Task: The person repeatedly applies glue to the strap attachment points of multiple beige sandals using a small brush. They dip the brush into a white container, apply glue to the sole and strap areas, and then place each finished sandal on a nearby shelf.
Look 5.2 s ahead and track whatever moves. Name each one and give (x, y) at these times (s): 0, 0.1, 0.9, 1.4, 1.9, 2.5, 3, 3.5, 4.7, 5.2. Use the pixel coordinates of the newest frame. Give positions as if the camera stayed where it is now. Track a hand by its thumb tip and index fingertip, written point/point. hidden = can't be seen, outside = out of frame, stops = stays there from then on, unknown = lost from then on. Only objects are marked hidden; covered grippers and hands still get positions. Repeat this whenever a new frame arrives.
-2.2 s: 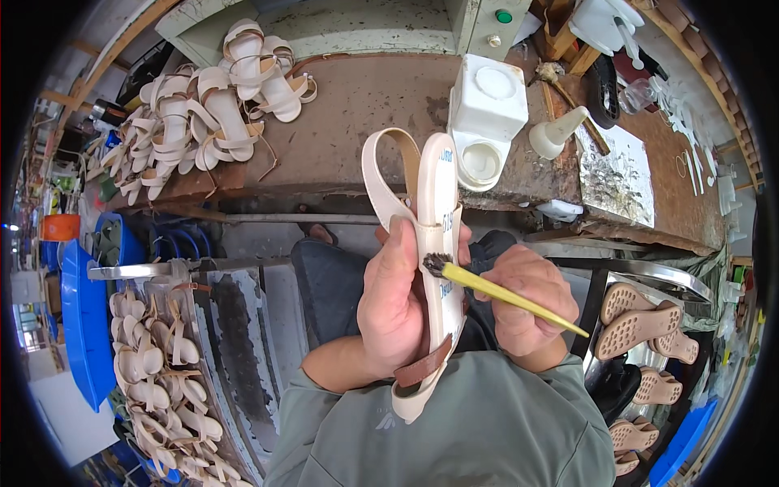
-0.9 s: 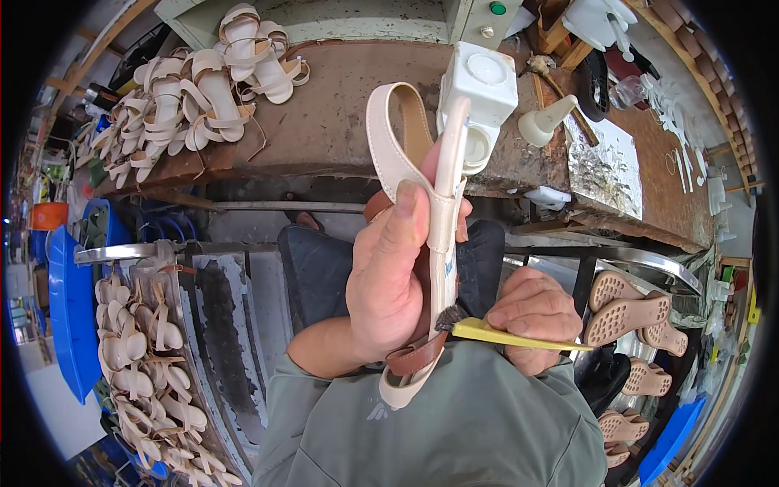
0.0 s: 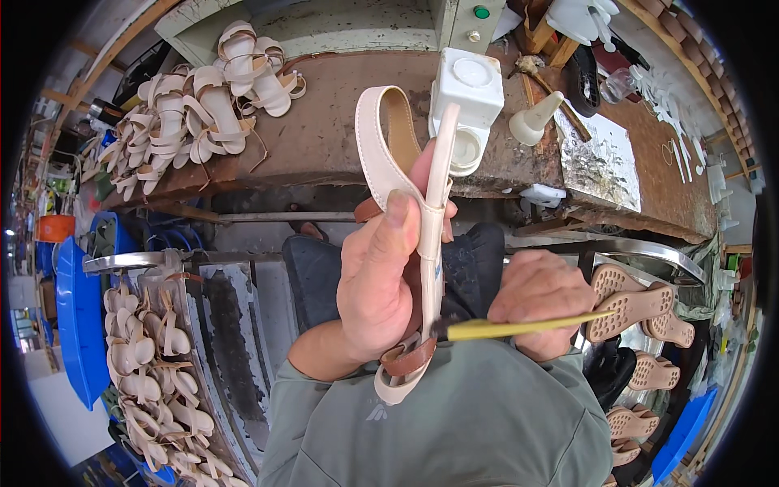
yellow-handled glue brush: (517, 328) (518, 331) (516, 218) (455, 258) (482, 237) (489, 306) (486, 319) (518, 158) (476, 197) (481, 275)
beige sandal with brown strap: (428, 250) (430, 251) (423, 253) (324, 180) (335, 222) (300, 266) (284, 260) (317, 162) (366, 166) (363, 203)
left hand: (368, 198)/(433, 164) (373, 201)/(441, 181) (365, 205)/(441, 198) (238, 179)/(272, 105) (390, 289)/(393, 277) (394, 295)/(401, 276) (388, 298)/(384, 259) (341, 176)/(352, 171) (362, 225)/(390, 232) (360, 277)/(402, 260)
right hand: (510, 335)/(512, 317) (508, 335)/(514, 316) (496, 230)/(512, 209) (441, 236)/(424, 246) (459, 235)/(452, 249) (467, 326)/(472, 298) (474, 339)/(484, 312) (509, 154)/(504, 152) (466, 206)/(470, 186) (468, 290)/(474, 262)

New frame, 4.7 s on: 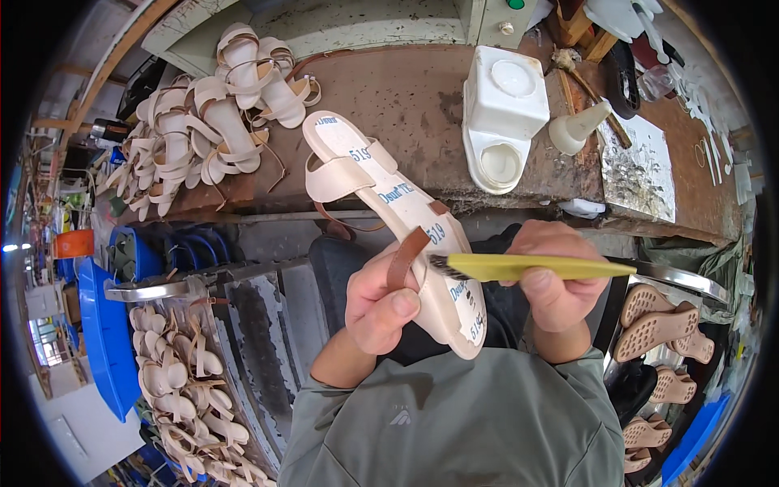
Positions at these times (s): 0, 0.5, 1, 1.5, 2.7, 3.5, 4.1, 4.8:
yellow-handled glue brush: (531, 267) (527, 364) (528, 419) (563, 376) (548, 391) (534, 245) (560, 230) (522, 418)
beige sandal with brown strap: (404, 219) (405, 282) (407, 318) (391, 311) (350, 307) (413, 318) (390, 298) (420, 337)
left hand: (403, 299)/(433, 293) (405, 366)/(447, 335) (398, 397)/(441, 308) (442, 426)/(432, 405) (407, 378)/(389, 298) (326, 328)/(390, 325) (407, 338)/(402, 324) (454, 380)/(461, 359)
right hand: (519, 278)/(524, 252) (512, 374)/(523, 354) (513, 426)/(522, 409) (552, 393)/(559, 372) (545, 398)/(546, 384) (523, 196)/(509, 231) (574, 189)/(549, 216) (504, 441)/(506, 434)

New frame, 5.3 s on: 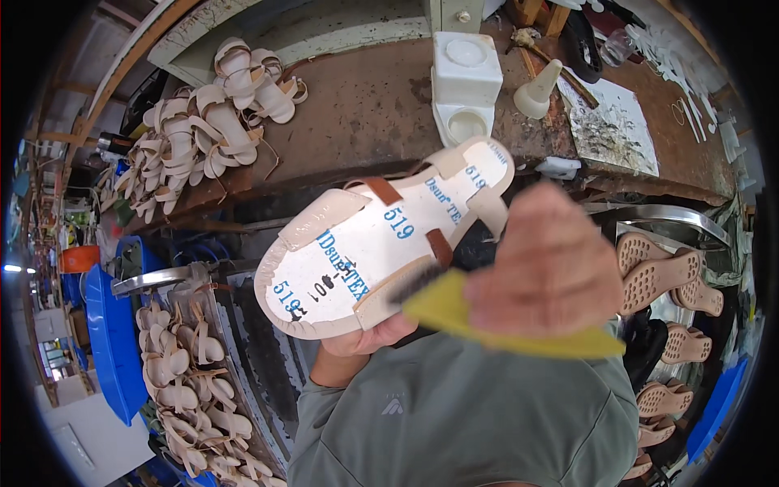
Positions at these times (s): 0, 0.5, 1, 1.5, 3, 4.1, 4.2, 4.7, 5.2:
yellow-handled glue brush: (505, 320) (536, 319) (533, 318) (510, 369) (508, 239) (523, 138) (511, 131) (496, 140) (484, 148)
beige sandal with brown strap: (389, 231) (392, 238) (385, 239) (368, 242) (327, 259) (345, 170) (363, 169) (384, 158) (411, 154)
left hand: (412, 298)/(398, 257) (380, 278)/(354, 263) (393, 280)/(370, 259) (405, 278)/(386, 251) (309, 290)/(286, 241) (350, 204)/(368, 198) (359, 198)/(376, 204) (377, 184)/(395, 198) (414, 207)/(419, 227)
right hand: (503, 337)/(501, 326) (522, 319)/(517, 318) (521, 327)/(517, 324) (502, 363)/(490, 368) (486, 247)/(469, 238) (505, 140)/(496, 145) (504, 133)/(501, 128) (485, 140)/(483, 138) (475, 160)/(478, 139)

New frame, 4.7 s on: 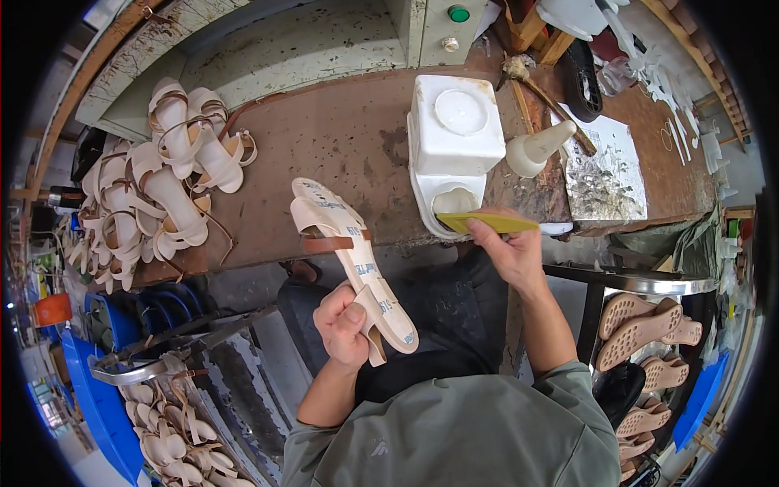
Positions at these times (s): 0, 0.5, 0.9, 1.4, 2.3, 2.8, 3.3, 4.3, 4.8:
yellow-handled glue brush: (487, 223) (491, 316) (488, 382) (496, 423) (508, 462) (517, 449) (504, 454) (527, 441) (494, 424)
beige sandal with brown strap: (355, 262) (394, 308) (398, 362) (399, 396) (398, 429) (400, 441) (397, 439) (393, 436) (385, 434)
left hand: (351, 305)/(372, 307) (406, 388)/(407, 381) (419, 441)/(414, 425) (419, 461)/(410, 448) (412, 483)/(405, 468) outside/(412, 486) outside/(410, 483) outside/(405, 479) outside/(391, 475)
right hand: (474, 224)/(472, 218) (478, 328)/(485, 304) (473, 392)/(486, 377) (483, 427)/(490, 418) (504, 466)/(505, 458) (499, 455)/(512, 443) (480, 455)/(503, 455) (521, 455)/(525, 436) (488, 433)/(470, 414)

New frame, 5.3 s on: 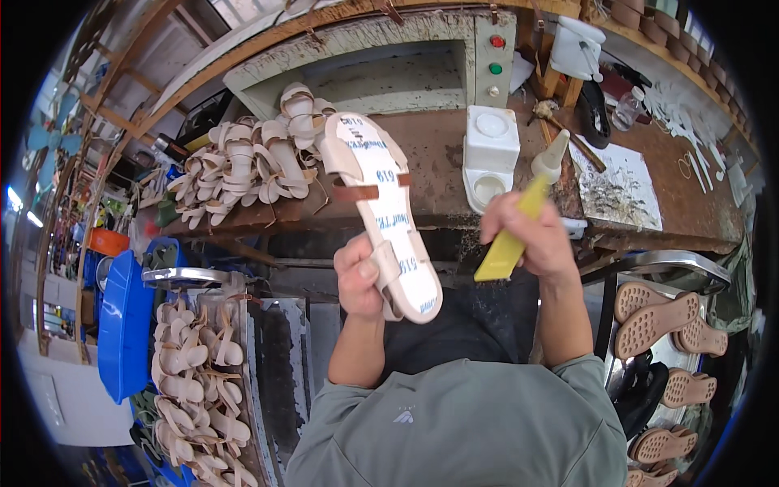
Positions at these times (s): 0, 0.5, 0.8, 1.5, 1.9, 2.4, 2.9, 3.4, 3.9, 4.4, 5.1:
yellow-handled glue brush: (515, 229) (445, 201) (389, 112) (466, 55) (468, 80) (493, 110) (392, 224) (430, 214) (436, 194) (522, 194) (515, 204)
beige sandal with brown strap: (382, 214) (387, 126) (277, 67) (277, 3) (270, 11) (270, 11) (270, 11) (270, 11) (270, 11) hidden hidden
beige sandal with brown strap: (299, 114) (299, 114) (299, 114) (299, 114) (306, 121) (284, 89) (424, 323) (445, 319) (444, 292) (416, 258) (433, 250)
left hand: (365, 259)/(400, 247) (387, 219)/(387, 202) (282, 130)/(289, 127) (271, 17)/(275, 20) (296, 144)/(299, 134) (269, 85)/(275, 88) (374, 285)/(394, 283) (430, 293)/(467, 308) (427, 260)/(457, 262) (395, 220)/(420, 217) (412, 209)/(439, 206)
right hand: (496, 219)/(482, 225) (422, 187)/(424, 205) (364, 109)/(365, 124) (447, 36)/(445, 57) (467, 59)/(461, 80) (512, 117)/(492, 103) (387, 239)/(383, 204) (424, 228)/(423, 202) (437, 202)/(437, 180) (516, 193)/(515, 190) (511, 202)/(510, 202)

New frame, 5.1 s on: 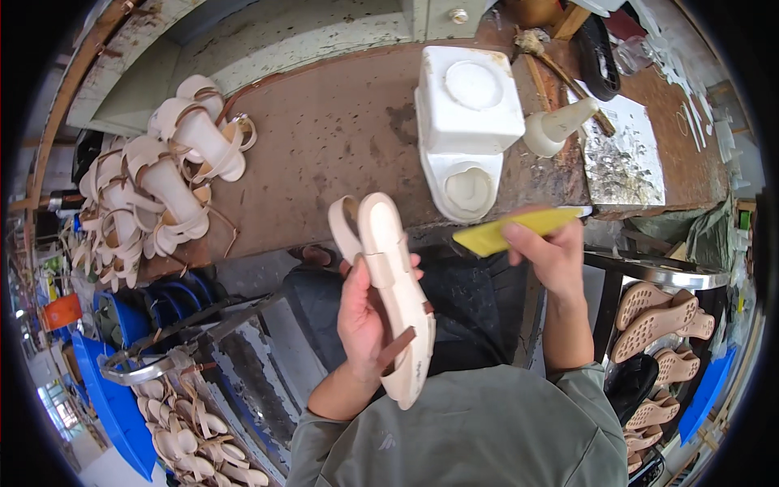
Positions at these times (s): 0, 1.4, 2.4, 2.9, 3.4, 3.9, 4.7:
yellow-handled glue brush: (516, 228) (512, 425) (508, 430) (508, 454) (515, 461) (517, 450) (511, 466)
beige sandal with brown strap: (394, 298) (427, 413) (424, 434) (419, 446) (418, 461) outside (408, 472)
left hand: (352, 262)/(393, 235) (374, 380)/(443, 330) (365, 405)/(421, 334) (348, 417)/(417, 351) (362, 433)/(424, 376) (365, 456)/(438, 443) (348, 442)/(418, 399)
right hand: (511, 226)/(506, 220) (510, 429)/(518, 417) (502, 435)/(515, 428) (506, 460)/(509, 451) (515, 473)/(518, 454) (515, 460)/(519, 449) (496, 463)/(512, 470)

